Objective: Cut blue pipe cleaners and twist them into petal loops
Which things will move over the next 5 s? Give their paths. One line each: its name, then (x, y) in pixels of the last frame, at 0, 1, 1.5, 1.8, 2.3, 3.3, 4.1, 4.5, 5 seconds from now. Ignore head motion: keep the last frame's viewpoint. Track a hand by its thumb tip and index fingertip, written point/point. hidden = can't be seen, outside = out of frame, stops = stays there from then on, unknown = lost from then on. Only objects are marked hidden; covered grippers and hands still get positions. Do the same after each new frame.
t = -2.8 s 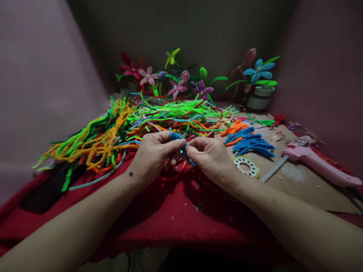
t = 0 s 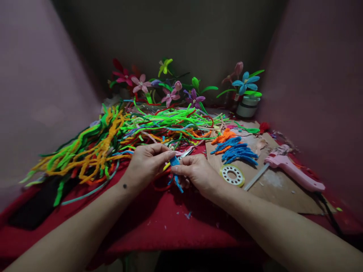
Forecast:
blue pipe cleaner petal: (175, 164) (184, 145) (186, 144) (186, 144) (186, 144) (182, 153) (181, 154) (182, 153) (182, 148)
left hand: (176, 154)/(172, 160) (172, 153)/(171, 158) (189, 162)/(184, 165) (190, 160)/(187, 164) (185, 162)/(182, 171) (179, 152)/(176, 159) (182, 156)/(178, 164) (182, 158)/(179, 167) (179, 155)/(175, 164)
right hand: (170, 168)/(180, 177) (179, 150)/(185, 160) (182, 150)/(184, 157) (182, 149)/(186, 157) (182, 149)/(190, 156) (177, 155)/(179, 161) (183, 147)/(185, 159) (185, 145)/(185, 155) (180, 153)/(182, 154)

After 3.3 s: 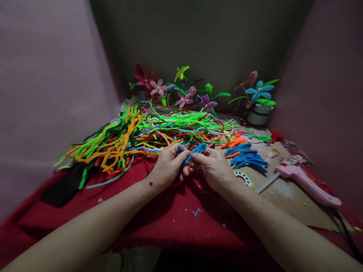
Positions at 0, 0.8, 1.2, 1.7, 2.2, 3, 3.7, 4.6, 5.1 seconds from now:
blue pipe cleaner petal: (196, 152) (194, 153) (195, 152) (196, 147) (197, 148) (194, 149) (194, 150) (198, 144) (186, 155)
left hand: (193, 151)/(189, 158) (195, 156)/(190, 163) (195, 157)/(191, 165) (192, 154)/(188, 162) (190, 157)/(192, 159) (194, 154)/(191, 160) (193, 155)/(188, 162) (193, 152)/(190, 151) (191, 152)/(188, 157)
right hand: (191, 154)/(192, 159) (197, 146)/(198, 158) (199, 145)/(198, 154) (194, 152)/(196, 153) (196, 156)/(197, 159) (198, 145)/(197, 152) (199, 143)/(195, 146) (194, 147)/(195, 158) (184, 161)/(188, 171)

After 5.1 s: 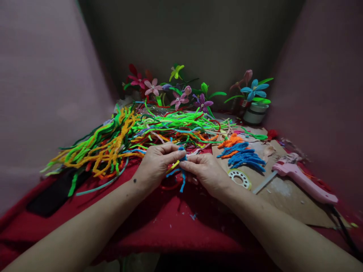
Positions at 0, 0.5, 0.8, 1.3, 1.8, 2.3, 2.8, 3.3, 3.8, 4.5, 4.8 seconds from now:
blue pipe cleaner petal: (182, 156) (183, 157) (188, 152) (192, 148) (196, 147) (200, 145) (209, 140) (194, 148) (191, 152) stops
left hand: (187, 153)/(184, 159) (189, 156)/(185, 163) (185, 149)/(184, 156) (185, 153)/(182, 157) (197, 165)/(191, 169) (196, 162)/(190, 166) (189, 160)/(186, 166) (189, 152)/(187, 157) (189, 157)/(187, 158) (187, 158)/(186, 159) (186, 158)/(184, 161)
right hand: (179, 164)/(185, 174) (181, 165)/(189, 174) (184, 158)/(190, 168) (188, 153)/(194, 161) (191, 152)/(198, 160) (193, 148)/(201, 155) (202, 142)/(207, 150) (189, 155)/(193, 160) (193, 148)/(195, 156) (194, 147)/(196, 155) (196, 144)/(193, 153)

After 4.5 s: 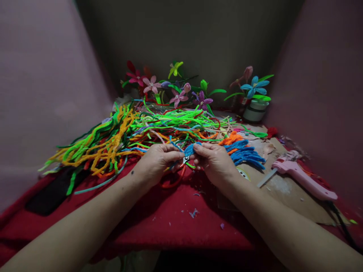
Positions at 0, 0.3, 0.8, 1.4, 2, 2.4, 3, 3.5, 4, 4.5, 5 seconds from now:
blue pipe cleaner petal: (189, 150) (190, 151) (195, 149) (197, 153) (195, 156) (194, 156) (196, 153) (196, 154) (196, 151) (195, 145) (196, 148)
left hand: (186, 156)/(185, 157) (186, 157)/(183, 160) (188, 157)/(185, 156) (185, 164)/(191, 164) (187, 160)/(185, 164) (183, 161)/(182, 164) (181, 150)/(186, 151) (185, 162)/(185, 164) (185, 159)/(187, 171) (187, 158)/(182, 170) (190, 162)/(191, 168)
right hand: (193, 145)/(195, 154) (195, 142)/(193, 151) (187, 152)/(193, 160) (187, 159)/(190, 162) (190, 157)/(187, 159) (190, 158)/(189, 161) (190, 160)/(188, 159) (191, 160)/(193, 164) (190, 159)/(190, 162) (190, 148)/(190, 156) (191, 147)/(196, 155)

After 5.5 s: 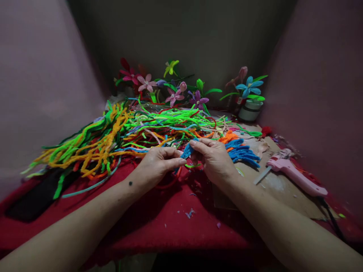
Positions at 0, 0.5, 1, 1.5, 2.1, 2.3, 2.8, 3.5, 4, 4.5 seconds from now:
blue pipe cleaner petal: (188, 150) (188, 150) (189, 147) (189, 146) (233, 134) (233, 141) stops
long blue pipe cleaner: hidden hidden (132, 149) (132, 149) (132, 149) (132, 149) (161, 147) (164, 147) (171, 145) (179, 144)
left hand: (188, 161)/(185, 167) (188, 162)/(180, 170) (187, 164)/(176, 172) (187, 158)/(178, 165) (230, 141)/(221, 145) (224, 133)/(216, 138) (162, 146)/(160, 146) (159, 145)/(160, 147) (159, 151)/(160, 154) unknown
right hand: (192, 141)/(192, 152) (193, 139)/(189, 145) (183, 151)/(184, 158) (191, 145)/(187, 148) (161, 200)/(175, 202) (160, 202)/(170, 204) (158, 220)/(173, 218) (167, 147)/(163, 154) (193, 126)/(191, 127) (206, 117)/(204, 118)

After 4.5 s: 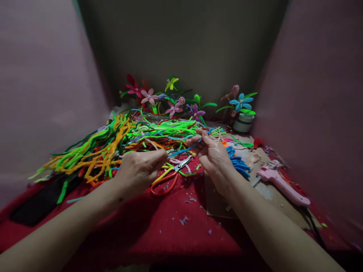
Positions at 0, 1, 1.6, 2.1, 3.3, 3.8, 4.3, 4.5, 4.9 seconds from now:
long blue pipe cleaner: (177, 153) (204, 137) (215, 140) (210, 142) (225, 144) (213, 149) (218, 148) (222, 148) (226, 149)
scissors with red and yellow handles: (172, 171) (172, 171) (172, 171) (172, 171) (172, 171) (174, 172) (157, 157) (155, 148) (171, 163)
right hand: (201, 131)/(199, 132) (183, 147)/(181, 152) (177, 157)/(176, 162) (178, 157)/(179, 161) (194, 148)/(195, 148) (193, 152)/(194, 152) (195, 149)/(197, 148) stops

